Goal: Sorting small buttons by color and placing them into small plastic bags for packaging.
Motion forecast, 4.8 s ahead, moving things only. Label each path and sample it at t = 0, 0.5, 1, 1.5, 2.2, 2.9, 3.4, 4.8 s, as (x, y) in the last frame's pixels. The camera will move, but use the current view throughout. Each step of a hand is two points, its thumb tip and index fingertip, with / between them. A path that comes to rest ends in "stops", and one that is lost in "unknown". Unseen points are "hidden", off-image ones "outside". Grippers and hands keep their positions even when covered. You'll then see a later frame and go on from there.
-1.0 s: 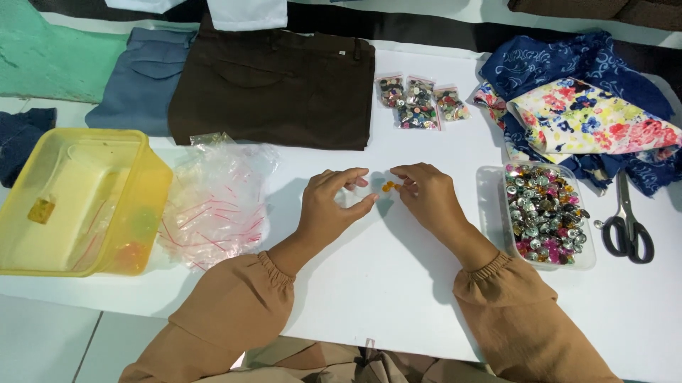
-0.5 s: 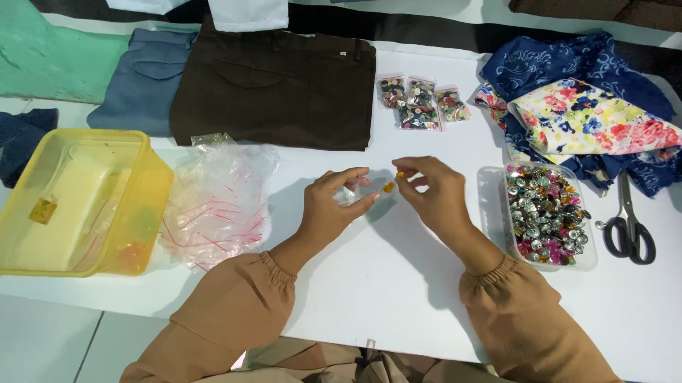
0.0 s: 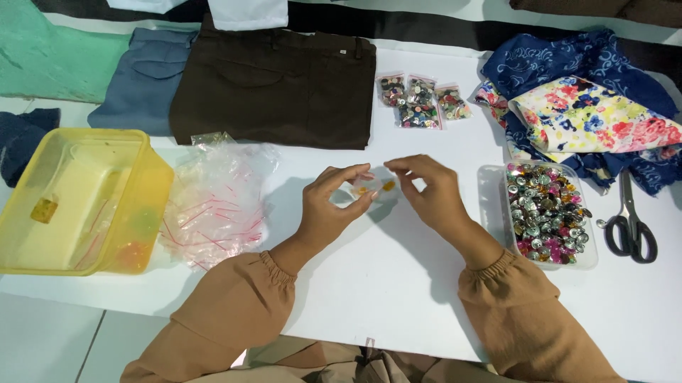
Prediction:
small clear zip bag: (362, 186) (365, 182) (367, 185) (368, 190) (373, 187) (323, 207) (57, 182) (136, 165)
amber button: (361, 190) hidden hidden hidden (376, 200) (326, 219) (87, 202) hidden
amber button: (388, 185) (391, 183) hidden hidden (381, 196) (333, 216) (91, 196) hidden
left hand: (375, 193)/(370, 165) (374, 191)/(363, 163) (377, 196)/(364, 170) (383, 198)/(371, 174) (375, 186)/(364, 160) (333, 196)/(329, 187) (26, 170)/(9, 170) (106, 176)/(113, 158)
right hand: (398, 175)/(387, 162) (394, 185)/(385, 173) (397, 181)/(390, 176) (378, 186)/(369, 173) (384, 183)/(382, 159) (329, 197)/(331, 162) (64, 180)/(76, 171) (171, 172)/(175, 180)

